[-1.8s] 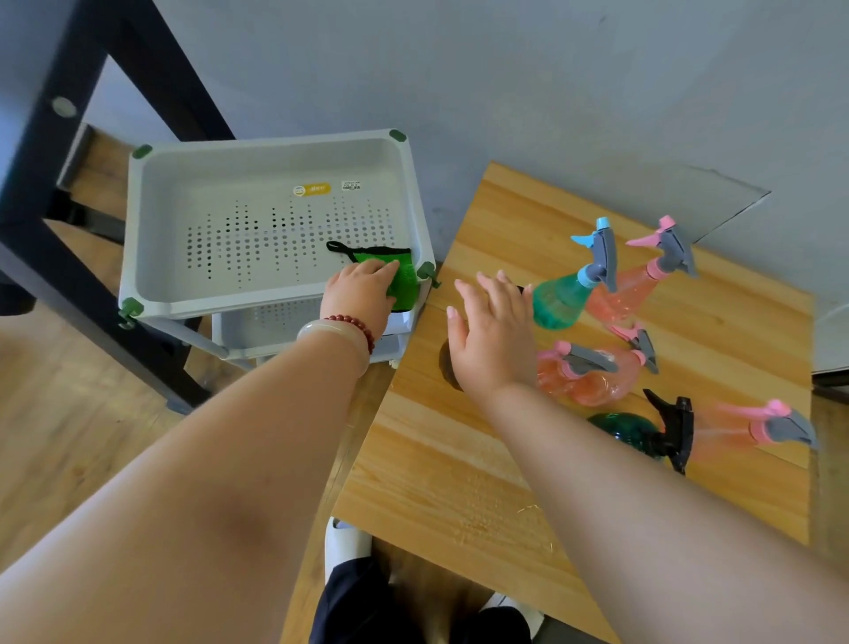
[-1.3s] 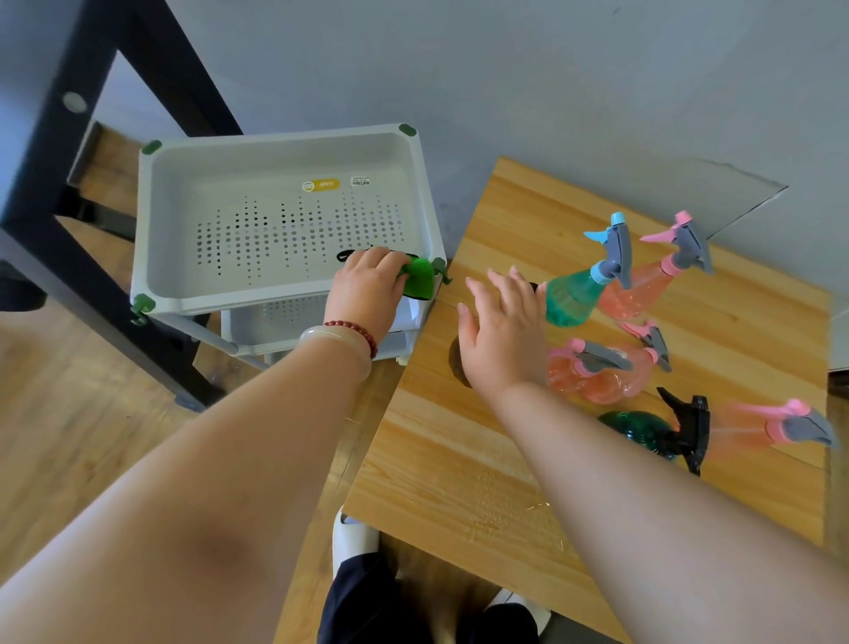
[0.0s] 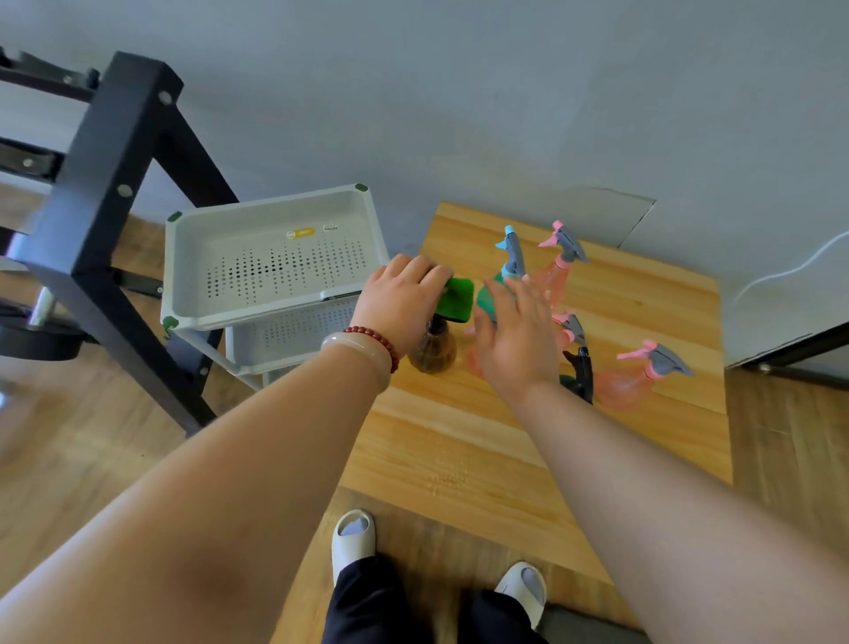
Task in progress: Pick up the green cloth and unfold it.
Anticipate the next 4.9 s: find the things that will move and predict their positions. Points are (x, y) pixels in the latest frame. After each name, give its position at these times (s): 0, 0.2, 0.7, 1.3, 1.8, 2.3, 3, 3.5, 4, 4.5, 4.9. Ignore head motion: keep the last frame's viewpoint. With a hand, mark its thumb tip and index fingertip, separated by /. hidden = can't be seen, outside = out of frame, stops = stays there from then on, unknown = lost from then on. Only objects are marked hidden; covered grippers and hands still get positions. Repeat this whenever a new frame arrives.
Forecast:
green cloth with black trim: (451, 299) (486, 328) (514, 376) (483, 405) (480, 409) (481, 403) (480, 430) (482, 443) (486, 419) (485, 403) (479, 413)
left hand: (432, 296)/(439, 278) (475, 316)/(472, 306) (492, 372)/(501, 354) (463, 402)/(474, 385) (471, 403)/(470, 391) (475, 396)/(473, 382) (472, 422)/(485, 403) (471, 430)/(475, 417) (478, 396)/(476, 384) (474, 385)/(479, 375) (475, 398)/(481, 384)
right hand: (480, 307)/(489, 283) (511, 327)/(521, 300) (534, 382)/(538, 358) (495, 422)/(506, 401) (490, 418)/(501, 398) (490, 407)/(501, 387) (489, 431)/(496, 408) (507, 441)/(502, 435) (507, 402)/(511, 397) (490, 396)/(506, 384) (484, 411)/(503, 387)

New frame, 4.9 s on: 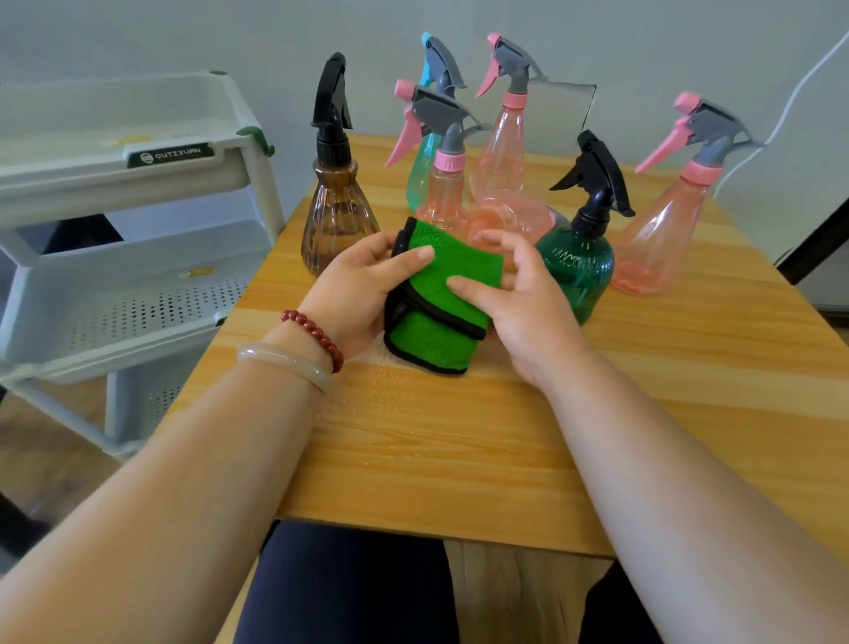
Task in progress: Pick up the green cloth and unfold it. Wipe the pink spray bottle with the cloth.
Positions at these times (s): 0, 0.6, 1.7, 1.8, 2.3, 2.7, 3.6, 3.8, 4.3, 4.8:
green cloth with black trim: (442, 295) (439, 291) (453, 287) (451, 285) (453, 266) (485, 271) (520, 280) (516, 280) stops
pink spray bottle with grey head: (446, 189) (446, 189) (446, 189) (446, 189) (446, 189) (446, 189) (446, 189) (447, 197) (447, 239) (438, 251)
left hand: (427, 257)/(435, 246) (406, 277)/(419, 256) (435, 288)/(439, 276) (432, 288)/(437, 267) (419, 277)/(427, 251) (433, 282)/(444, 261) (465, 242)/(413, 181) (481, 236)/(423, 188) (465, 281)/(427, 224) (462, 275)/(428, 232)
right hand: (448, 278)/(473, 236) (465, 276)/(467, 262) (475, 281)/(483, 262) (475, 276)/(483, 256) (476, 284)/(475, 258) (510, 263)/(508, 239) (536, 264)/(547, 221) (534, 264)/(542, 223) (535, 265)/(539, 228) (530, 267)/(534, 227)

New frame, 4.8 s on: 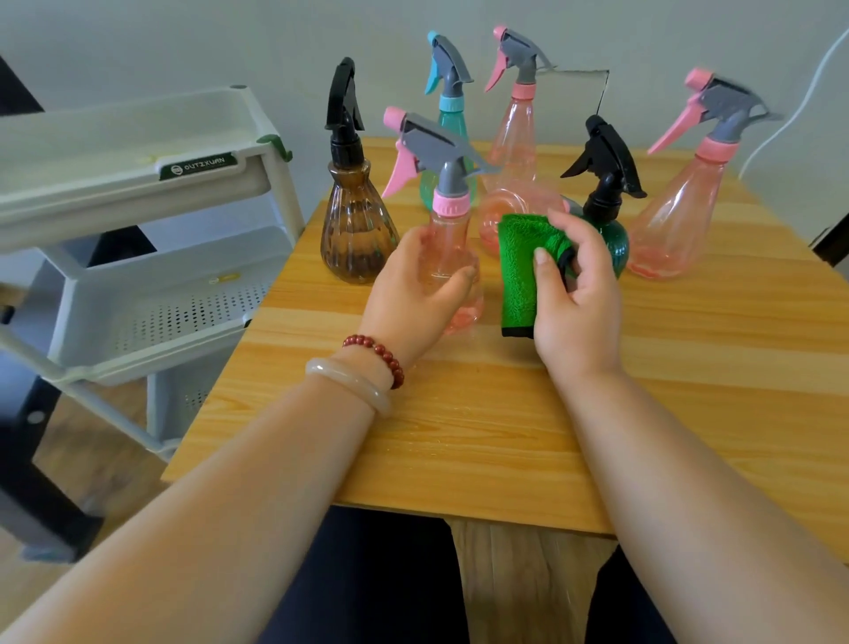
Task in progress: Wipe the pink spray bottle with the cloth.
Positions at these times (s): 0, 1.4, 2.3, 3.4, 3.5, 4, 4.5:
green cloth with black trim: (523, 271) (479, 140) (475, 140) (472, 144) (463, 151) (452, 182) (453, 172)
pink spray bottle with grey head: (450, 243) (432, 258) (432, 261) (439, 259) (437, 261) (441, 254) (443, 251)
left hand: (474, 266)/(440, 226) (432, 158)/(435, 126) (430, 160)/(430, 131) (440, 165)/(427, 134) (439, 168)/(431, 137) (442, 198)/(456, 203) (448, 196)/(457, 192)
right hand: (541, 254)/(544, 214) (449, 134)/(445, 86) (492, 116)/(475, 83) (491, 117)/(466, 91) (480, 133)/(454, 109) (462, 168)/(435, 154) (469, 157)/(438, 142)

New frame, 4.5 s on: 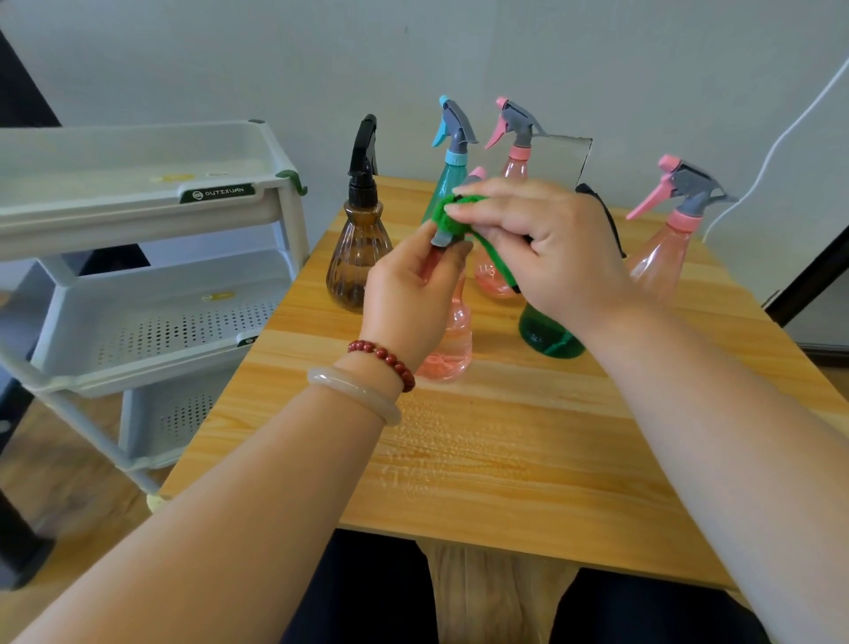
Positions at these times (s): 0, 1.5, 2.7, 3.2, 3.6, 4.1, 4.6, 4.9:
green cloth with black trim: (464, 226) (454, 238) (474, 263) (488, 267) (491, 280) (511, 276) (467, 221) (454, 221)
pink spray bottle with grey head: (450, 292) (447, 292) (450, 300) (452, 301) (447, 301) (436, 300) (432, 296) (432, 293)
left hand: (456, 244)/(464, 241) (461, 266)/(460, 260) (467, 281)/(454, 231) (467, 285)/(462, 261) (464, 288)/(458, 255) (454, 295)/(445, 256) (451, 285)/(438, 251) (447, 283)/(446, 248)
right hand: (478, 214)/(453, 199) (471, 239)/(441, 227) (483, 251)/(470, 235) (494, 249)/(480, 234) (493, 255)/(479, 241) (514, 244)/(504, 224) (483, 226)/(473, 203) (479, 224)/(464, 210)

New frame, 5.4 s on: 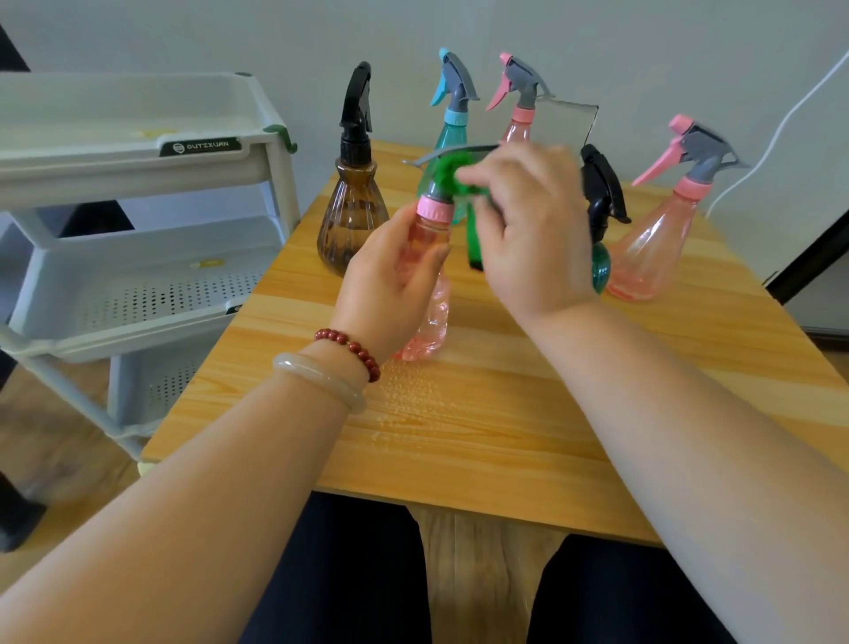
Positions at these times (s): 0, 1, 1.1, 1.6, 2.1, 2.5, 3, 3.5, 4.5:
green cloth with black trim: (464, 189) (480, 185) (498, 176) (487, 171) (489, 205) (492, 235) (505, 255) (478, 244) (516, 255)
left hand: (440, 243)/(436, 208) (441, 237)/(439, 208) (447, 235)/(445, 207) (446, 238)/(442, 207) (439, 237)/(437, 215) (430, 237)/(430, 219) (428, 235)/(425, 221) (429, 236)/(424, 216) (444, 248)/(413, 215)
right hand: (484, 186)/(469, 175) (494, 172)/(487, 156) (515, 160)/(510, 140) (507, 164)/(492, 145) (508, 197)/(494, 190) (509, 214)/(494, 207) (526, 231)/(507, 220) (494, 233)/(480, 223) (541, 228)/(531, 213)

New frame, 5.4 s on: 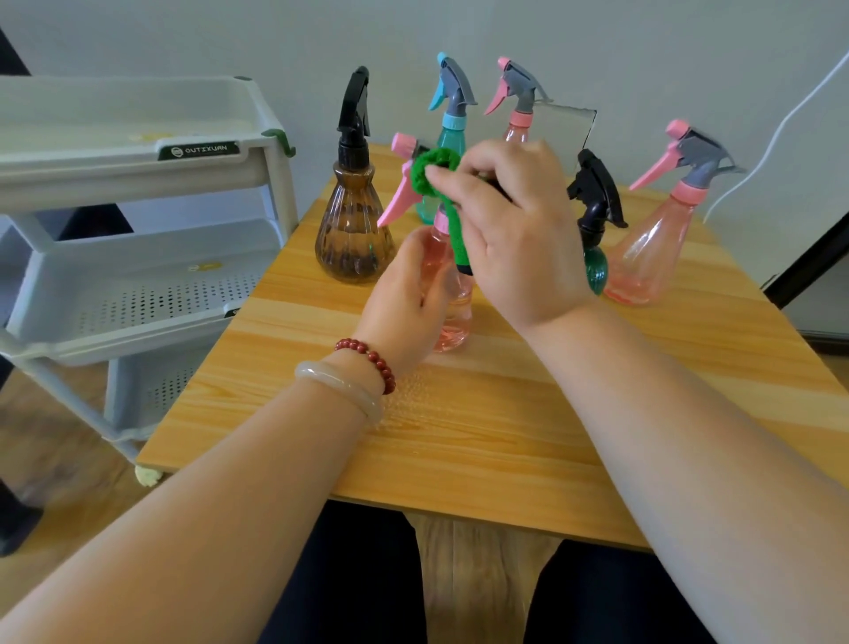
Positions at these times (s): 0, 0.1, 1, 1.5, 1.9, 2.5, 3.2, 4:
green cloth with black trim: (446, 197) (462, 205) (473, 215) (454, 186) (471, 180) (474, 234) (480, 263) (483, 274)
pink spray bottle with grey head: (442, 259) (446, 260) (446, 261) (446, 266) (456, 268) (462, 274) stops
left hand: (448, 263)/(443, 230) (451, 259)/(446, 228) (452, 264)/(451, 236) (458, 271)/(444, 237) (465, 283)/(448, 245) (478, 302)/(459, 246) (482, 300)/(457, 256) (480, 317)/(459, 253)
right hand: (463, 171)/(449, 153) (477, 183)/(463, 167) (494, 204)/(473, 196) (479, 155)/(457, 144) (496, 152)/(473, 145) (490, 213)/(470, 209) (490, 228)/(471, 221) (499, 238)/(479, 237)

